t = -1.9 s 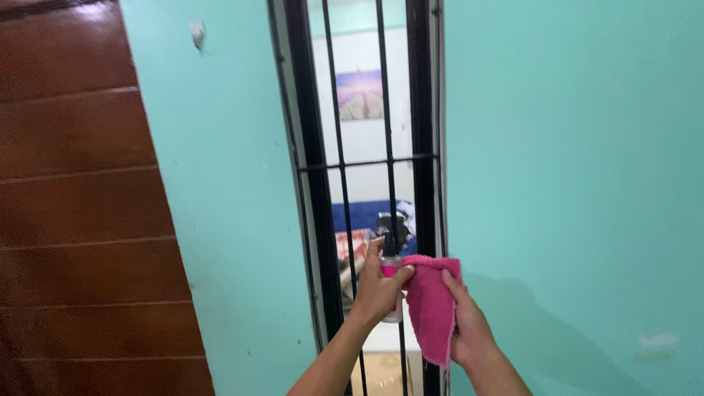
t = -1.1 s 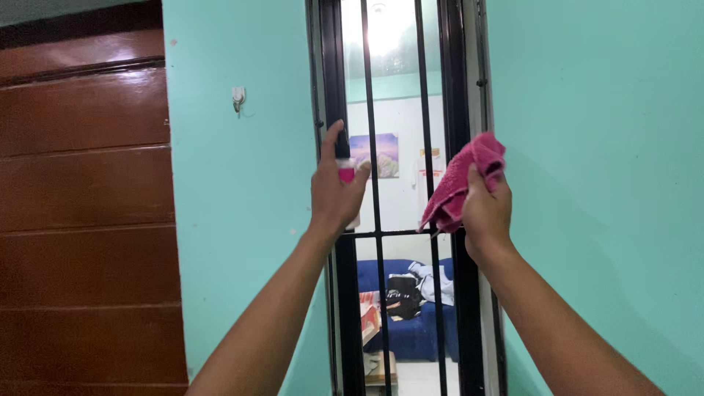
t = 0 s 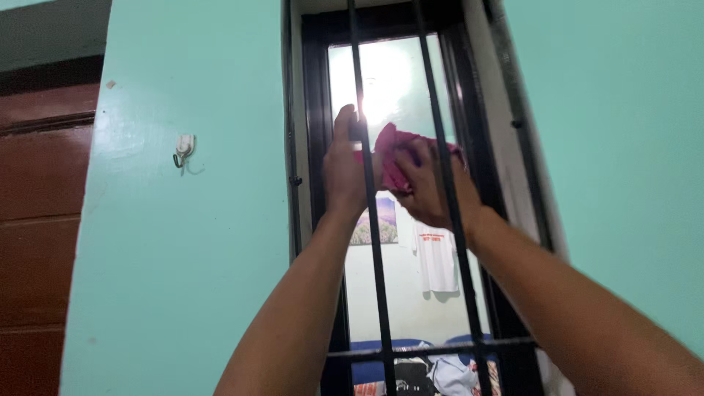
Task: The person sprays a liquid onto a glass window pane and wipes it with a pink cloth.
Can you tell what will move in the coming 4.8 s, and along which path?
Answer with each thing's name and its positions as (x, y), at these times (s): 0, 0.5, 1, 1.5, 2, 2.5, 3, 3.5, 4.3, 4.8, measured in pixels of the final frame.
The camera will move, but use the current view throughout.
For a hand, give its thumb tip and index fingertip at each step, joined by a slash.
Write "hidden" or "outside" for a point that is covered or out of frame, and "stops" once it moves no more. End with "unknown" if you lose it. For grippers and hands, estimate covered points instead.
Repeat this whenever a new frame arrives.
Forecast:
small spray bottle with pink label and black nozzle: (356, 156) (347, 139) (341, 145) (332, 146) (335, 148) (324, 171) (325, 171) (322, 107) hidden hidden
pink cloth: (405, 156) (395, 142) (406, 138) (402, 145) (407, 176) (414, 205) (426, 217) (412, 148) (390, 111) (415, 119)
left hand: (371, 154)/(347, 106) (346, 141)/(333, 105) (347, 144)/(319, 108) (336, 148)/(307, 113) (335, 152)/(311, 111) (325, 178)/(299, 126) (332, 178)/(300, 122) (327, 116)/(289, 52) (326, 121)/(299, 61) (332, 117)/(308, 64)
right hand: (399, 200)/(399, 151) (379, 166)/(396, 120) (397, 156)/(413, 117) (392, 165)/(407, 124) (398, 200)/(402, 157) (416, 240)/(410, 190) (427, 260)/(421, 205) (402, 173)/(402, 135) (369, 147)/(371, 134) (428, 138)/(409, 110)

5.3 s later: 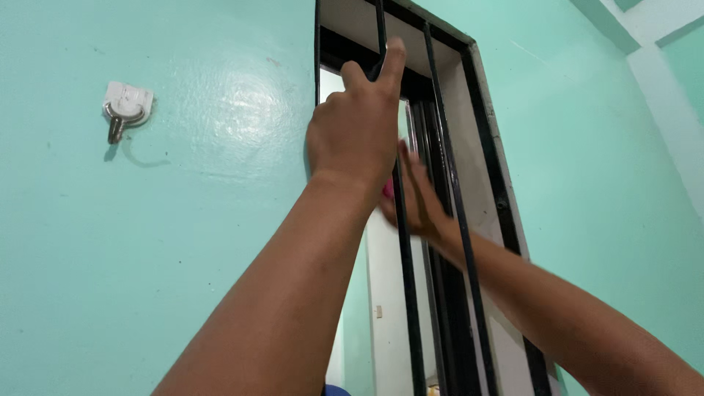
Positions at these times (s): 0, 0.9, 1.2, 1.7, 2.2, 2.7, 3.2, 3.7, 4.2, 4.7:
small spray bottle with pink label and black nozzle: (371, 88) (367, 99) (377, 99) (387, 94) (370, 93) (384, 92) (381, 92) stops
pink cloth: (388, 187) hidden hidden hidden (413, 143) (420, 101) (413, 148) (421, 124) (414, 104) (421, 139)
left hand: (376, 128)/(383, 45) (366, 132)/(387, 55) (381, 129)/(394, 53) (387, 125)/(402, 49) (363, 126)/(383, 53) (377, 126)/(398, 49) (373, 124)/(392, 45) (379, 120)/(397, 48) (368, 130)/(391, 54) (374, 117)/(394, 44)
right hand: (373, 182)/(379, 162) (354, 169)/(353, 149) (376, 134)/(385, 119) (380, 148)/(381, 110) (414, 158)/(418, 125) (411, 109)/(405, 99) (403, 165)/(408, 135) (405, 133)/(405, 109) (405, 112)/(412, 89) (405, 149)/(402, 122)

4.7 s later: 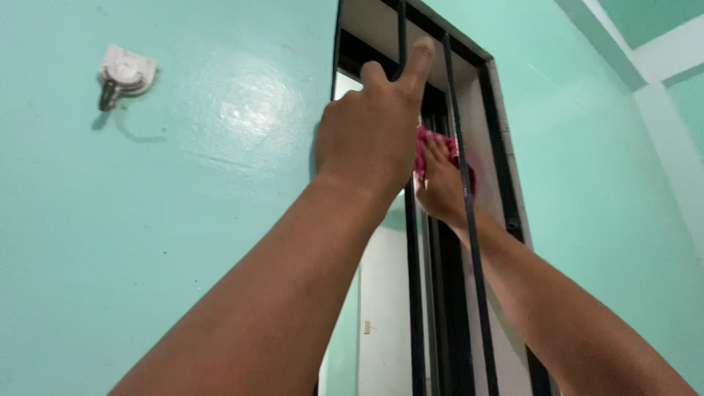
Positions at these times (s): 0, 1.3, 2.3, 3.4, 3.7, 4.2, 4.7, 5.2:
small spray bottle with pink label and black nozzle: (394, 88) hidden hidden (374, 98) (377, 95) (378, 100) (375, 102) (369, 113)
pink cloth: (436, 154) (442, 155) (437, 165) (435, 158) (441, 129) (452, 65) (465, 116) (453, 124)
left hand: (387, 121)/(415, 38) (382, 99)/(416, 27) (382, 141)/(400, 57) (365, 143)/(393, 47) (368, 138)/(394, 45) (372, 138)/(399, 53) (381, 148)/(392, 54) (369, 159)/(392, 65)
right hand: (418, 164)/(416, 135) (383, 164)/(385, 154) (384, 171)/(391, 131) (448, 156)/(439, 157) (460, 100)/(441, 105) (415, 78)/(428, 42) (418, 160)/(422, 122) (413, 153)/(415, 117)

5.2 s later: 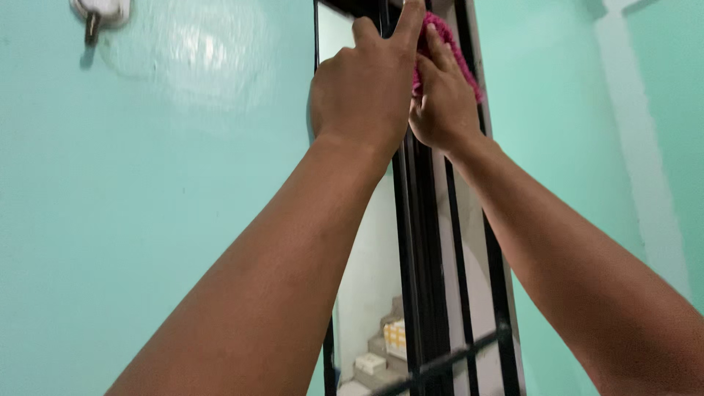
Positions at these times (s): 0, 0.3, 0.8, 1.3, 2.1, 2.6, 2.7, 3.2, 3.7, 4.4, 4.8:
small spray bottle with pink label and black nozzle: (376, 39) (372, 46) (365, 55) (349, 60) (362, 64) (369, 66) (372, 68) (383, 76) (379, 79) hidden hidden
pink cloth: (447, 55) (436, 75) (446, 66) (430, 174) (401, 102) (407, 66) (407, 55) (431, 26) (419, 23) (412, 65) (412, 53)
left hand: (373, 88)/outside (374, 73)/outside (370, 76)/outside (355, 85)/(354, 14) (368, 69)/(359, 17) (378, 107)/(377, 40) (379, 107)/(383, 27) (388, 118)/(394, 40) (376, 125)/(385, 52) (378, 108)/(379, 37) (386, 116)/(381, 40)
right hand: (407, 83)/(410, 46) (413, 112)/(410, 74) (420, 99)/(416, 44) (460, 152)/(450, 150) (393, 116)/(399, 83) (383, 113)/(402, 46) (395, 69)/(409, 33) (430, 29)/(433, 9) (405, 36)/(416, 10) (399, 94)/(407, 58) (402, 77)/(413, 45)

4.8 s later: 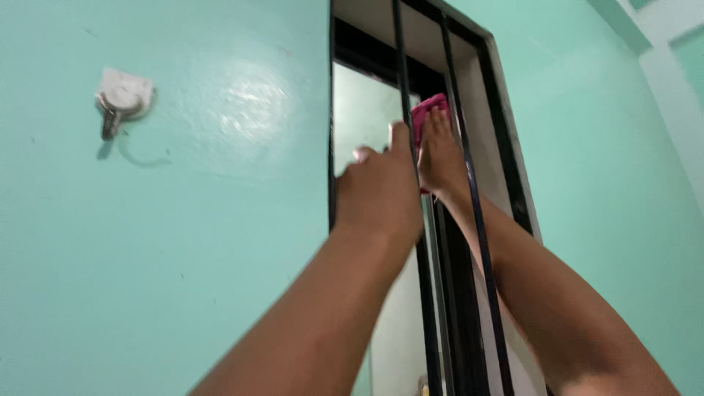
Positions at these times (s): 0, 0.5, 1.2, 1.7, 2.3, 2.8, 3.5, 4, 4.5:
pink cloth: (428, 121) (440, 157) (435, 156) (440, 213) (437, 186) (442, 176) (459, 129) (459, 199) (528, 151)
left hand: (398, 198)/(389, 127) (397, 211)/(388, 133) (391, 193)/(393, 133) (391, 179)/(391, 120) (408, 174)/(391, 131) (403, 189)/(391, 135) (392, 193)/(396, 135) (382, 195)/(390, 138) (394, 163)/(387, 76)
right hand: (420, 143)/(427, 113) (438, 180)/(445, 168) (437, 182)/(433, 144) (382, 211)/(389, 199) (381, 192)/(388, 185) (383, 182)/(387, 157) (453, 140)/(450, 135) (458, 177)/(442, 174) (485, 174)/(480, 153)

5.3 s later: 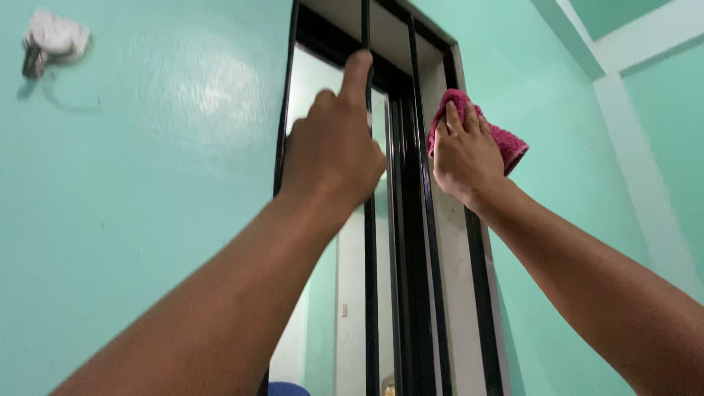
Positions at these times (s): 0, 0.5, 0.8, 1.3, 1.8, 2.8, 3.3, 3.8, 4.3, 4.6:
small spray bottle with pink label and black nozzle: hidden hidden hidden hidden hidden (384, 136) (377, 135) (382, 121) (393, 113) (390, 123)
pink cloth: (477, 132) (477, 103) (470, 117) (481, 132) (461, 97) (376, 89) (365, 83) (397, 158) (433, 111) (404, 149)
left hand: (356, 145)/(358, 55) (364, 140)/(361, 60) (365, 150)/(358, 61) (374, 146)/(361, 48) (360, 153)/(365, 68) (383, 156)/(382, 72) (375, 149)/(372, 64) (375, 143)/(383, 53) (381, 138)/(390, 44) (383, 145)/(394, 56)
right hand: (441, 150)/(445, 114) (447, 126)/(437, 79) (437, 128)/(435, 96) (450, 169)/(438, 118) (428, 110)/(427, 85) (374, 96)/(381, 70) (349, 89)/(358, 66) (378, 172)/(373, 175) (415, 135)/(415, 128) (380, 167)/(402, 142)

